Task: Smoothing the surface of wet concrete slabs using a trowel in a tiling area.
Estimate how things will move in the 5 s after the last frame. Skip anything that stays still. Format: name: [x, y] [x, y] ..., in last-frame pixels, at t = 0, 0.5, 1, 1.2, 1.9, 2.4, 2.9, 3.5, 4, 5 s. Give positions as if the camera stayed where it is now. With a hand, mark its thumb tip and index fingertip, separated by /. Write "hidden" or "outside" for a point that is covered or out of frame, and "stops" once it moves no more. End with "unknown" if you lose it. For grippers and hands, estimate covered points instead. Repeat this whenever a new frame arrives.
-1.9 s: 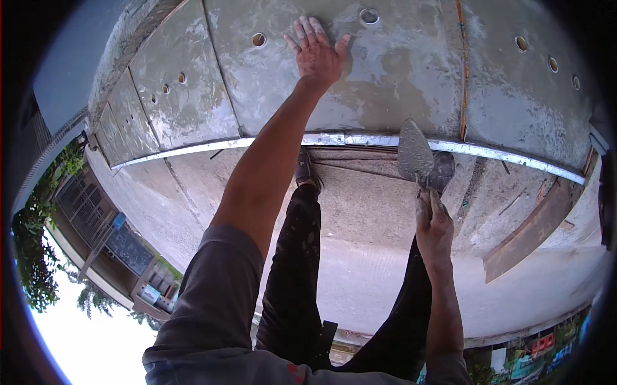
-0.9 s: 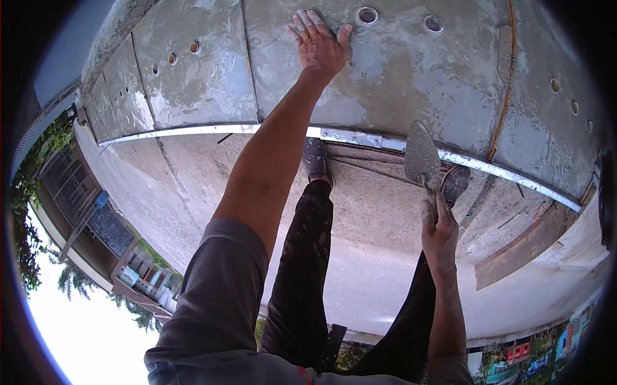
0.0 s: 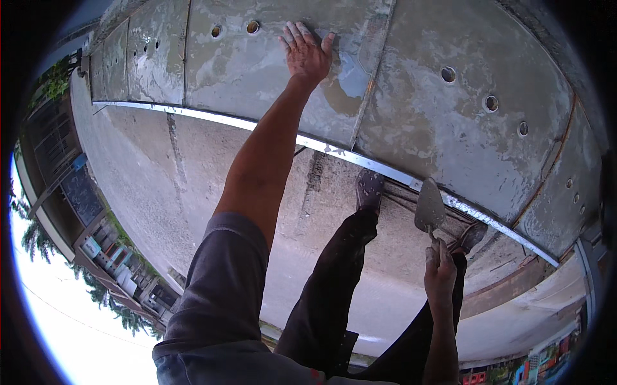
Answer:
metal masonry trowel: [430, 210] [429, 203] [441, 220] [431, 226] [414, 307] [408, 306] [229, 220] [205, 177] [197, 174] [198, 170]
left hand: [333, 37]/[298, 21] [339, 37]/[302, 22] [296, 166]/[283, 139] [252, 249]/[246, 237] [240, 285]/[237, 281] [207, 274]/[208, 274] [154, 215]/[155, 203] [243, 53]/[233, 29] unknown
right hand: [431, 250]/[439, 240] [429, 245]/[438, 233] [429, 257]/[436, 248] [422, 261]/[431, 258] [404, 320]/[403, 318] [390, 313]/[391, 313] [240, 256]/[251, 248] [208, 209]/[217, 208] [192, 205]/[199, 205] [193, 203]/[201, 202]

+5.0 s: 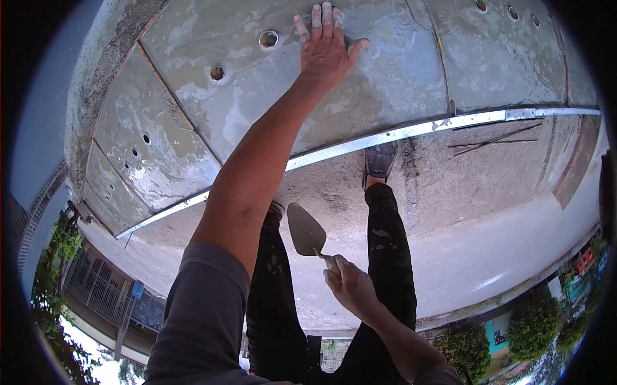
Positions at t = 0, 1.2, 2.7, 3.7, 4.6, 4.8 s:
metal masonry trowel: [308, 234] [309, 235] [294, 234] [262, 242] [253, 265] [192, 270]
right hand: [328, 273]/[335, 265] [328, 270]/[335, 265] [306, 262]/[314, 258] [284, 278]/[291, 268] [268, 284]/[276, 281] [209, 292]/[216, 283]

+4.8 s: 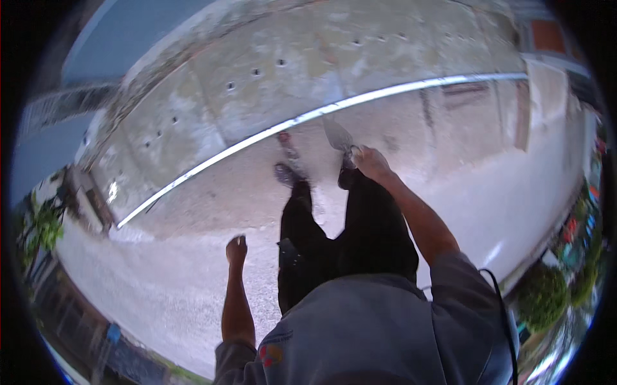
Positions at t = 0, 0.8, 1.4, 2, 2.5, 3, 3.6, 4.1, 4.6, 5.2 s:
metal masonry trowel: [338, 136] [293, 158] [281, 166] [282, 167] [280, 170] [283, 170] [273, 180] [271, 182] [266, 183] [262, 185]
left hand: [243, 235]/[241, 236] [269, 79]/[258, 72] unknown
right hand: [355, 154]/[357, 151] [307, 172]/[313, 170] [293, 181]/[298, 180] [294, 181]/[299, 180] [291, 183]/[296, 182] [293, 183]/[298, 182] [282, 191]/[288, 189] [279, 192]/[283, 190] [275, 193]/[277, 191] [270, 195]/[272, 191]

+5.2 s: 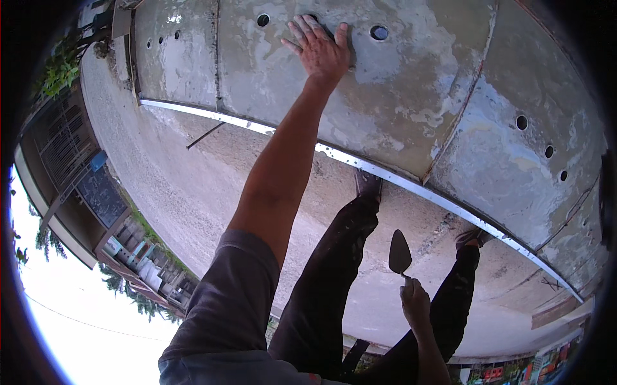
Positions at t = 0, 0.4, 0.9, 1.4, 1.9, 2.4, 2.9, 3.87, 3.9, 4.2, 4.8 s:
metal masonry trowel: [399, 255] [396, 251] [397, 245] [396, 249] [403, 295] [362, 307] [346, 289] [157, 149] [157, 147] [164, 148] [166, 146]
left hand: [345, 27]/[304, 15] [292, 17]/[257, 15] [292, 16]/[258, 13] [245, 182]/[241, 177] [225, 277]/[221, 276] [188, 256]/[187, 258] [182, 241]/[184, 241] [138, 100]/[133, 88] [141, 90]/[136, 78] [167, 50]/[162, 38] [176, 45]/[170, 31]
right hand: [403, 289]/[407, 284] [400, 285]/[404, 280] [400, 278]/[404, 275] [393, 289]/[401, 283] [393, 308]/[396, 307] [356, 315]/[355, 319] [337, 312]/[338, 306] [157, 181]/[166, 177] [157, 178]/[166, 174] [158, 177]/[163, 175] [158, 173]/[161, 173]

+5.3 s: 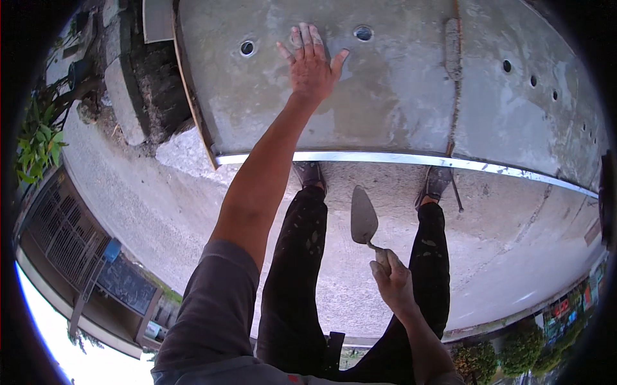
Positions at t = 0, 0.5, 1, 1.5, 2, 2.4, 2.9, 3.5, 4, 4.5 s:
metal masonry trowel: [364, 219] [375, 219] [370, 218] [409, 183] [471, 30] [462, 65] [454, 102] [461, 53] [455, 16] [438, 69]
left hand: [347, 53]/[315, 26] [389, 57]/[367, 27] [391, 58]/[367, 24] [366, 148]/[348, 111] [400, 235]/[391, 220] [403, 229]/[392, 215] [402, 224]/[391, 210] stops
right hand: [376, 264]/[382, 258] [384, 265]/[393, 257] [381, 266]/[390, 256] [422, 242]/[434, 227] [502, 75]/[502, 67] [493, 107]/[493, 94] [480, 144]/[481, 133] [469, 94]/[471, 89] [473, 55]/[475, 44] [472, 108]/[472, 96]

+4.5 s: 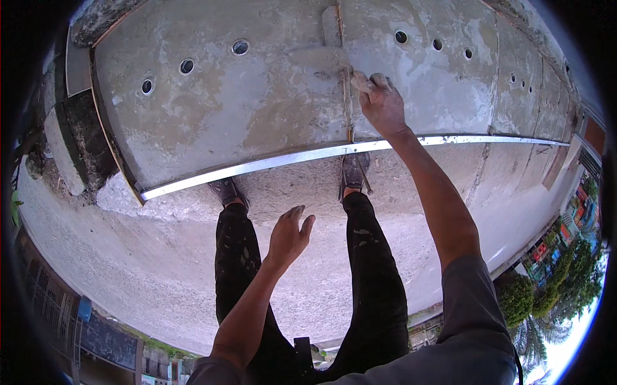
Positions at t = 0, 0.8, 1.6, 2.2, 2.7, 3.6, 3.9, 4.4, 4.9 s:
metal masonry trowel: [323, 60] [329, 80] [332, 94] [289, 99] [279, 103] [301, 80] [266, 76] [193, 116] [175, 119]
left hand: [314, 217]/[301, 207] [309, 221]/[298, 211] [309, 220]/[298, 209] [301, 224]/[291, 211] [307, 237]/[301, 227] [306, 235]/[294, 222] [306, 233]/[294, 221] [311, 236]/[298, 224] [303, 233]/[293, 219]
right hand: [366, 88]/[364, 76] [336, 134]/[333, 127] [317, 128]/[317, 126] [282, 141]/[286, 136] [259, 143]/[263, 144] [289, 119]/[292, 119] [267, 120]/[272, 113] [219, 143]/[220, 131] [205, 134]/[202, 120]

